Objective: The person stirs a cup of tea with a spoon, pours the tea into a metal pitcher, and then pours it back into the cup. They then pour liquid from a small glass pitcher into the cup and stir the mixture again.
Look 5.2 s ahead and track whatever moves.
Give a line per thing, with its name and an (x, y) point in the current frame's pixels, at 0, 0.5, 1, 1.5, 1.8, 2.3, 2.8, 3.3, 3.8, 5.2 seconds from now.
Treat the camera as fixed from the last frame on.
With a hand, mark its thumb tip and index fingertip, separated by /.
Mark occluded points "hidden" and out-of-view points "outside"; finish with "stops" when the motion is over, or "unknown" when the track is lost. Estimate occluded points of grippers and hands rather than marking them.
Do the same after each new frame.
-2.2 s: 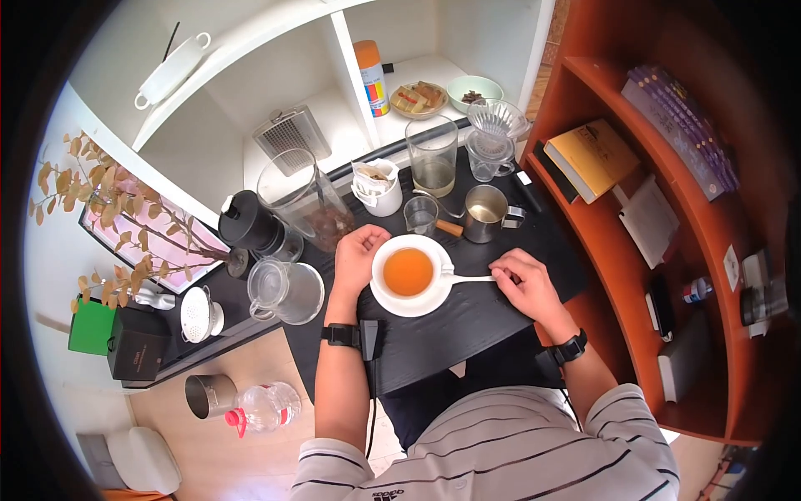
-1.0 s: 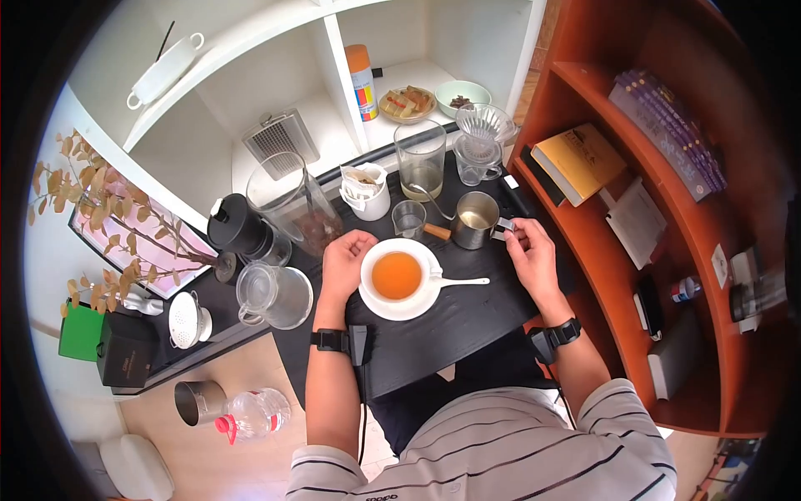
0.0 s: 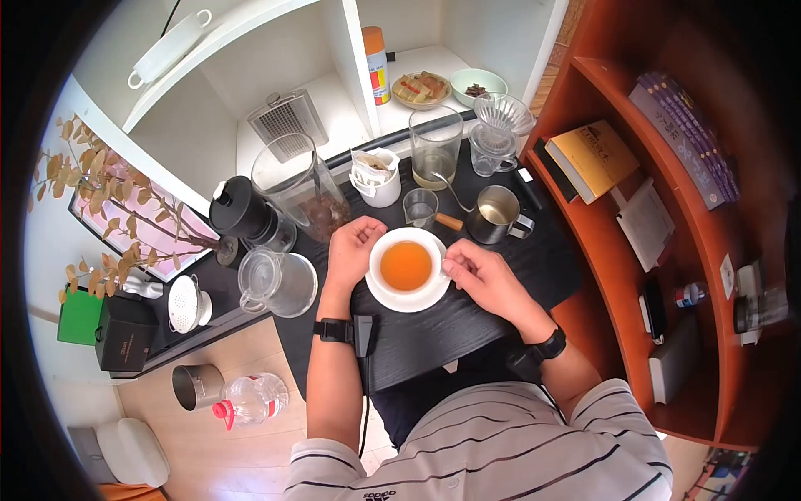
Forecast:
white teacup: (405, 263) (405, 262) (403, 262) (437, 252) (472, 248) (540, 207) (551, 183) (533, 184) (534, 176) (526, 172)
right hand: (446, 264)/(450, 263) (442, 264)/(443, 273) (438, 263)/(441, 278) (480, 257)/(478, 275) (515, 257)/(510, 277) (583, 221)/(572, 241) (588, 191)/(582, 208) (567, 187)/(567, 205) (568, 179)/(571, 197) (555, 195)/(562, 191)

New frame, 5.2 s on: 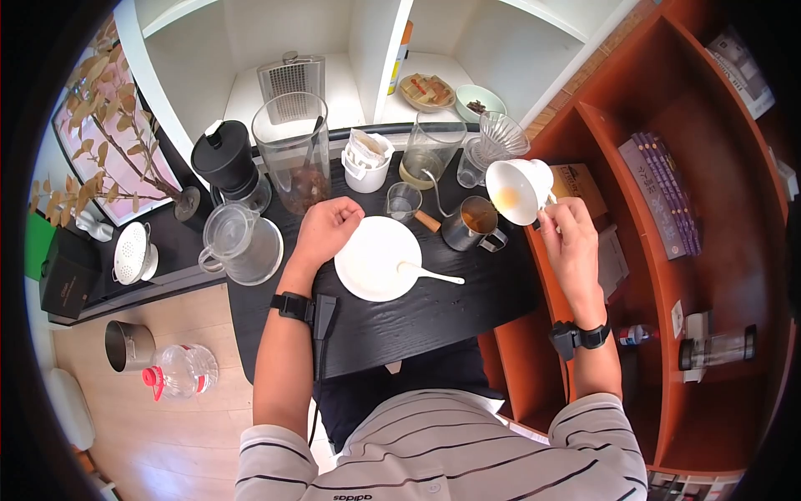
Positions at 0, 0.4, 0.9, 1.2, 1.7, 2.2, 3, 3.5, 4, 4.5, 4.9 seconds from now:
white teacup: (518, 190) (504, 200) (374, 248) (368, 248) stops
left hand: (358, 215)/(359, 218) (355, 215)/(358, 219) (360, 220)/(361, 219) (359, 222)/(361, 218) (361, 220)/(361, 217) (361, 222)/(360, 219) (361, 214)/(360, 218) (360, 213)/(359, 217) (357, 204)/(357, 211) (350, 199)/(348, 206) (333, 224)/(326, 226)
right hand: (541, 215)/(548, 214) (536, 227)/(536, 231) (416, 255)/(409, 272) (407, 252)/(400, 271) (408, 252)/(400, 272) (409, 254)/(402, 267) (411, 249)/(408, 260) (436, 258)/(441, 263) (460, 282)/(466, 288) stops

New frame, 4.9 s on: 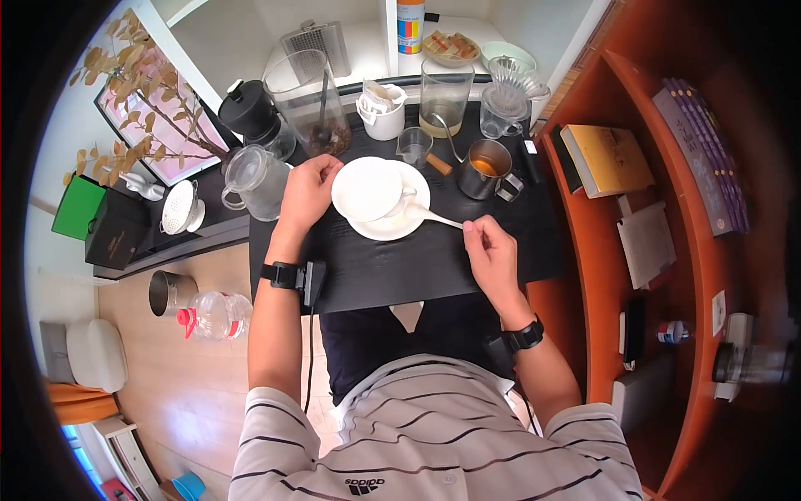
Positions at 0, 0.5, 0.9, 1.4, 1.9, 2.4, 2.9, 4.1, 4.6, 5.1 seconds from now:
left hand: (341, 165)/(337, 168) (330, 192)/(325, 196) (330, 193)/(325, 195) (327, 195)/(325, 195) (325, 196)/(323, 197) (327, 195)/(324, 200) (329, 197)/(325, 200) (330, 199)/(325, 201) (331, 201)/(326, 204) (331, 212)/(329, 214)
right hand: (465, 225)/(473, 239) (443, 272)/(453, 271) (352, 341)/(358, 333) (326, 359)/(323, 348) (331, 412)/(317, 408) (404, 352)/(417, 350) (490, 241)/(504, 255) stops

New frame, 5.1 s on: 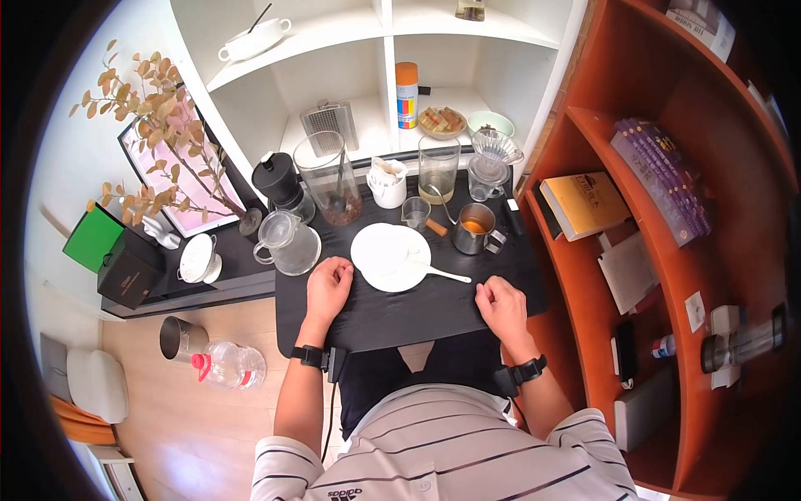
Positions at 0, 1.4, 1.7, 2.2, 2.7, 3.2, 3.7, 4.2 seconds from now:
left hand: (350, 268)/(348, 270) (347, 285)/(346, 286) stops
right hand: (480, 286)/(491, 295) (480, 284)/(491, 295) (478, 284)/(490, 294) (478, 284)/(488, 294) (478, 284)/(489, 294) (492, 266)/(501, 276) (495, 263)/(508, 247) (496, 241)/(494, 247)

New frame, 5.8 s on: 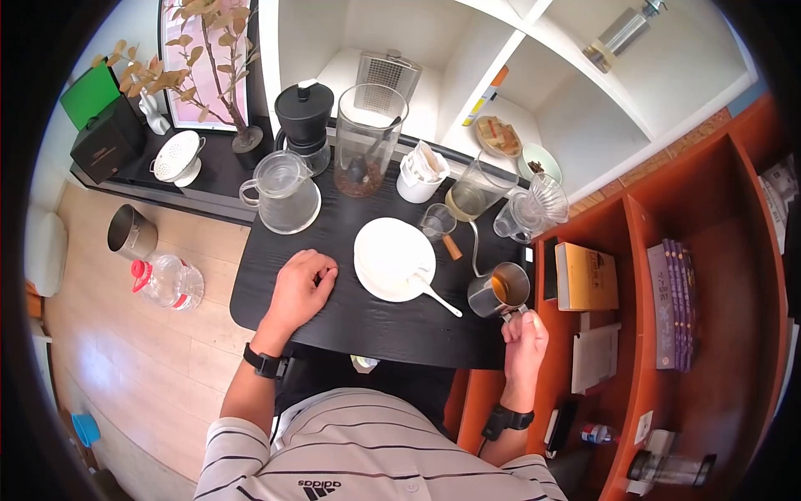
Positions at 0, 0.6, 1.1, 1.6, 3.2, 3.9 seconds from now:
metal gooseneck pitcher: (499, 289) (508, 283) (507, 269) (507, 267) (518, 261) (522, 280)
right hand: (528, 309)/(521, 333) (542, 295)/(536, 322) (543, 276)/(539, 306) (542, 271)/(535, 297) (552, 264)/(549, 293) (555, 293)/(547, 317)

